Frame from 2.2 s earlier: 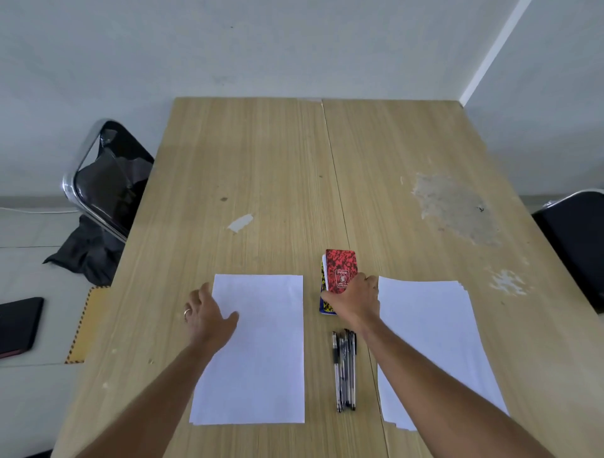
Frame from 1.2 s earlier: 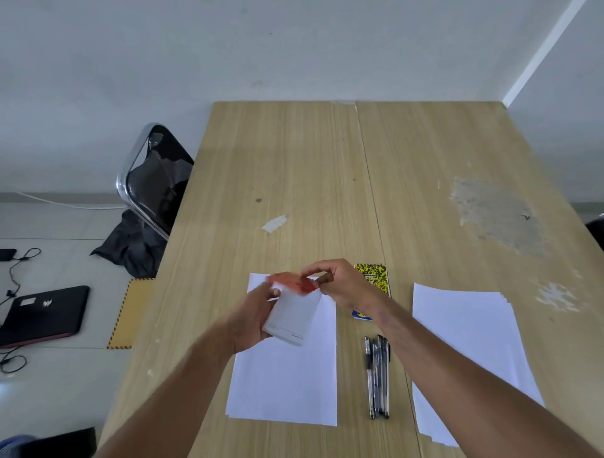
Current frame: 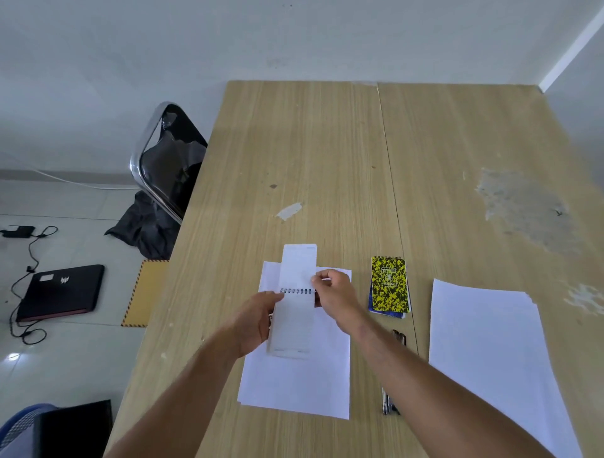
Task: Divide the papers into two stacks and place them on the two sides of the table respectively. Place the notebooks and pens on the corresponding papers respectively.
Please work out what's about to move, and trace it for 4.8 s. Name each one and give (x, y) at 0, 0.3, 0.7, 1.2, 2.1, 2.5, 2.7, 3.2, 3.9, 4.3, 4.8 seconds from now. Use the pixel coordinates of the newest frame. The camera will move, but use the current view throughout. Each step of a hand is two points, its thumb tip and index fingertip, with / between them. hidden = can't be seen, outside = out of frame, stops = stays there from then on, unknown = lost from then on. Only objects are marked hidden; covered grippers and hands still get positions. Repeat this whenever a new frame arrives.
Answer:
red patterned notebook: (294, 307) (249, 303) (246, 314) (248, 312) (271, 273) (281, 311) (270, 293) (304, 251) (314, 216) stops
stack of white paper: (302, 359) (302, 359) (295, 338) (301, 338) (326, 359) (330, 361) (295, 353) (294, 306) (283, 238) stops
clear pen with black cap: (383, 372) (383, 372) (383, 372) (383, 372) (383, 372) (383, 372) (383, 372) (383, 372) (383, 372) (383, 372) (365, 359)
left hand: (282, 293)/(294, 298) (246, 296)/(251, 295) (242, 299)/(242, 301) (243, 300)/(248, 303) (252, 284)/(271, 281) (268, 305)/(264, 290) (270, 283)/(270, 272) (299, 248)/(293, 226) (273, 257)/(258, 225) (374, 333)/(361, 333) (382, 343)/(374, 343)
right hand: (315, 278)/(313, 281) (319, 287)/(336, 283) (321, 310)/(344, 301) (331, 306)/(337, 297) (335, 317)/(330, 303) (328, 319)/(328, 304) (324, 294)/(329, 289) (311, 242)/(314, 237) (328, 216)/(343, 216) (387, 329)/(393, 333) (395, 344)/(405, 340)

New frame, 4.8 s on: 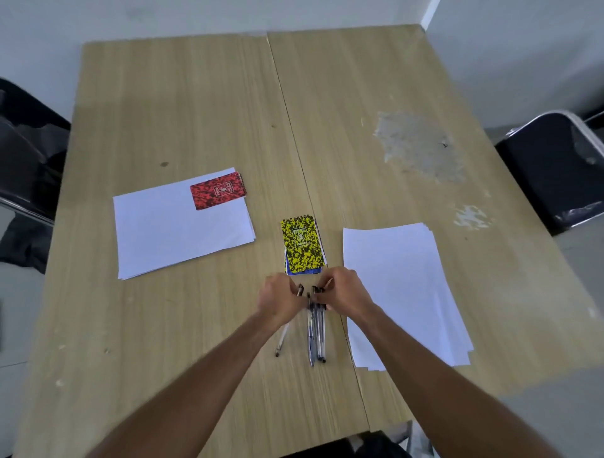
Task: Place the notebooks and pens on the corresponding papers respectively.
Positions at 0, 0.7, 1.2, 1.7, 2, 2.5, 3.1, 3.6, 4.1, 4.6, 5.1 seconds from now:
yellow patterned notebook: (302, 244) (302, 244) (302, 244) (301, 244) (302, 244) (305, 241) (316, 249) (318, 237) (313, 259) (332, 270) (344, 276)
stack of white paper: (401, 295) (401, 295) (401, 295) (401, 295) (401, 295) (401, 295) (401, 295) (401, 295) (401, 295) (399, 302) (399, 310)
clear pen with black cap: (288, 322) (211, 219) (207, 219) stops
left hand: (301, 302)/(294, 304) (218, 218)/(229, 214) (251, 211)/(236, 190) (219, 207)/(222, 175) (222, 208)/(227, 164) (300, 244)/(281, 221) (290, 214)/(298, 214) (322, 207)/(327, 223) (323, 240)/(323, 242) (340, 255)/(340, 256) (349, 269)/(348, 273)
right hand: (314, 300)/(323, 293) (324, 274)/(327, 280) (319, 260)/(327, 253) (312, 251)/(319, 248) (314, 253)/(322, 250) (315, 257)/(326, 252) (330, 234)/(328, 229) (354, 164)/(336, 179) (398, 259)/(420, 254) (403, 281)/(424, 272) (428, 266)/(421, 289)

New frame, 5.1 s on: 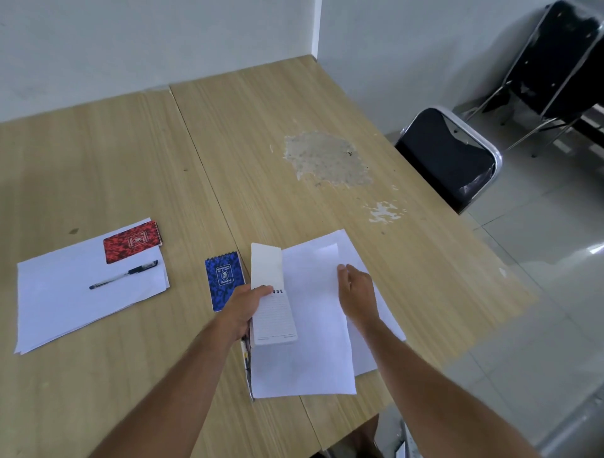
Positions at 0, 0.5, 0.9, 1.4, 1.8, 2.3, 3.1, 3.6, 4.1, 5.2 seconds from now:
yellow patterned notebook: (272, 297) (268, 297) (264, 292) (264, 295) (194, 264) (172, 283) (177, 320) (174, 314) (165, 282) (183, 283)
stack of white paper: (311, 319) (317, 313) (319, 304) (324, 303) (311, 295) (248, 303) (245, 329) (240, 324) (251, 322) (260, 331)
left hand: (272, 290)/(274, 294) (269, 287)/(272, 290) (267, 280)/(269, 284) (268, 280)/(270, 285) (184, 253)/(187, 241) (149, 270)/(152, 260) (164, 272)/(174, 264) (162, 280)/(176, 264) (154, 268)/(162, 250) (139, 280)/(169, 275)
right hand: (343, 268)/(343, 291) (357, 281)/(362, 278) (364, 267)/(367, 277) (341, 281)/(338, 278) (334, 269)/(325, 250) (280, 268)/(264, 250) (275, 269)/(269, 267) (269, 272)/(262, 263) (273, 270)/(266, 264) (264, 280)/(258, 276)

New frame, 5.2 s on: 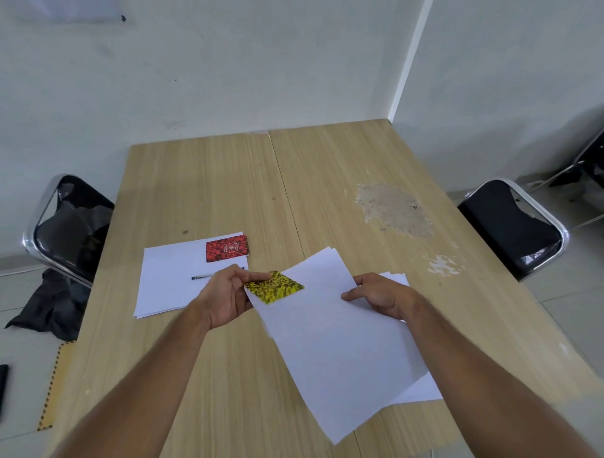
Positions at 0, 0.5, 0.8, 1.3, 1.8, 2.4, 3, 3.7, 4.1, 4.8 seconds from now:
yellow patterned notebook: (274, 288) (253, 304) (219, 316) (239, 338) (245, 331) stops
blue patterned notebook: (297, 295) (297, 295) (297, 295) (297, 295) (297, 295) (297, 295) (297, 295) (299, 297) (303, 294) (317, 337)
stack of white paper: (335, 340) (291, 356) (210, 373) (198, 381) (211, 369) stops
stack of white paper: (420, 385) (420, 385) (420, 385) (420, 385) (420, 385) (420, 385) (420, 385) (420, 385) (392, 302) (412, 306)
clear pen with black cap: hidden hidden (313, 370) (313, 370) (313, 370) (299, 348) (260, 371) (252, 379) stops
clear pen with black cap: hidden hidden (315, 369) (315, 369) (315, 369) (315, 369) (319, 352) (396, 308) (403, 301) (417, 310)
left hand: (251, 278)/(272, 279) (246, 291)/(250, 277) (231, 301)/(239, 292) (243, 329)/(255, 315) (299, 355)/(291, 354) (293, 353)/(294, 363) (258, 361)/(260, 348) (305, 314)/(294, 273) (305, 280)/(303, 270) (346, 310)/(332, 312)
right hand: (342, 299)/(335, 295) (324, 312)/(322, 314) (296, 323)/(300, 323) (311, 333)/(315, 334) (314, 348)/(323, 353) (309, 338)/(312, 332) (315, 344)/(317, 344) (369, 325)/(411, 312) (406, 317)/(410, 318) (414, 325)/(419, 325)

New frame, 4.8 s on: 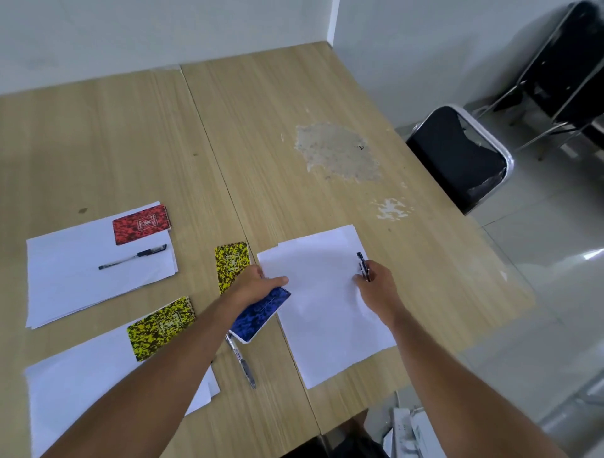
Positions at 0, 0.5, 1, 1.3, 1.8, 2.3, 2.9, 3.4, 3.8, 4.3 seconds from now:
blue patterned notebook: (259, 313) (244, 313) (246, 305) (247, 306) (261, 298) (261, 293) (232, 269) (225, 287) (218, 276) (200, 263)
stack of white paper: (326, 302) (318, 308) (321, 300) (323, 298) (315, 296) (318, 293) (326, 291) (336, 294) (338, 300) (324, 296)
clear pen with black cap: (363, 267) (369, 259) (378, 260) (382, 254) (374, 288) (368, 269) (375, 260) (385, 263) (386, 266) (374, 259)
left hand: (288, 277)/(274, 282) (263, 279)/(260, 291) (269, 272)/(266, 281) (270, 273)/(274, 274) (277, 264)/(276, 268) (269, 257)/(281, 272) (224, 249)/(245, 248) (230, 252)/(239, 283) (215, 244)/(223, 258) (184, 245)/(209, 241)
right hand: (363, 281)/(367, 281) (349, 275)/(371, 273) (375, 271)/(383, 277) (379, 270)/(380, 267) (351, 259)/(353, 275) (347, 268)/(345, 269) (353, 261)/(353, 263) (360, 265)/(359, 264) (361, 268)/(359, 266) (349, 260)/(346, 258)

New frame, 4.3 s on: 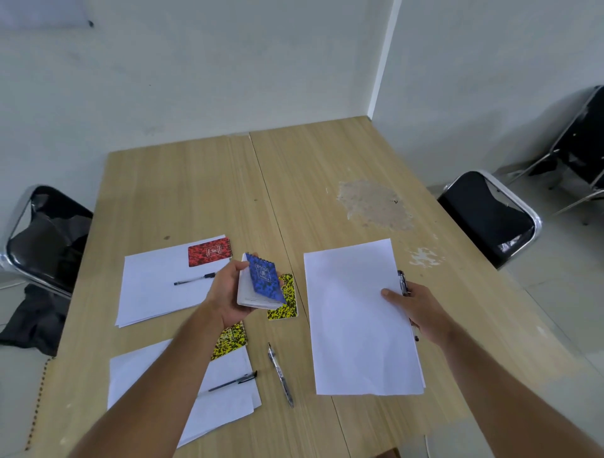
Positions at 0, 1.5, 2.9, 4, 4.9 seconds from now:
blue patterned notebook: (262, 281) (270, 286) (324, 244) stops
stack of white paper: (361, 318) (337, 345) (354, 236) (345, 221) (351, 223)
clear pen with black cap: (406, 291) (361, 281) (371, 215) (379, 226) (354, 205)
left hand: (253, 265)/(270, 265) (264, 281)/(263, 280) (314, 246)/(314, 242) (325, 255)/(304, 232) (327, 251)/(306, 231)
right hand: (383, 292)/(381, 291) (342, 297)/(338, 300) (368, 224)/(374, 217) (369, 232)/(384, 227) (348, 215)/(354, 200)

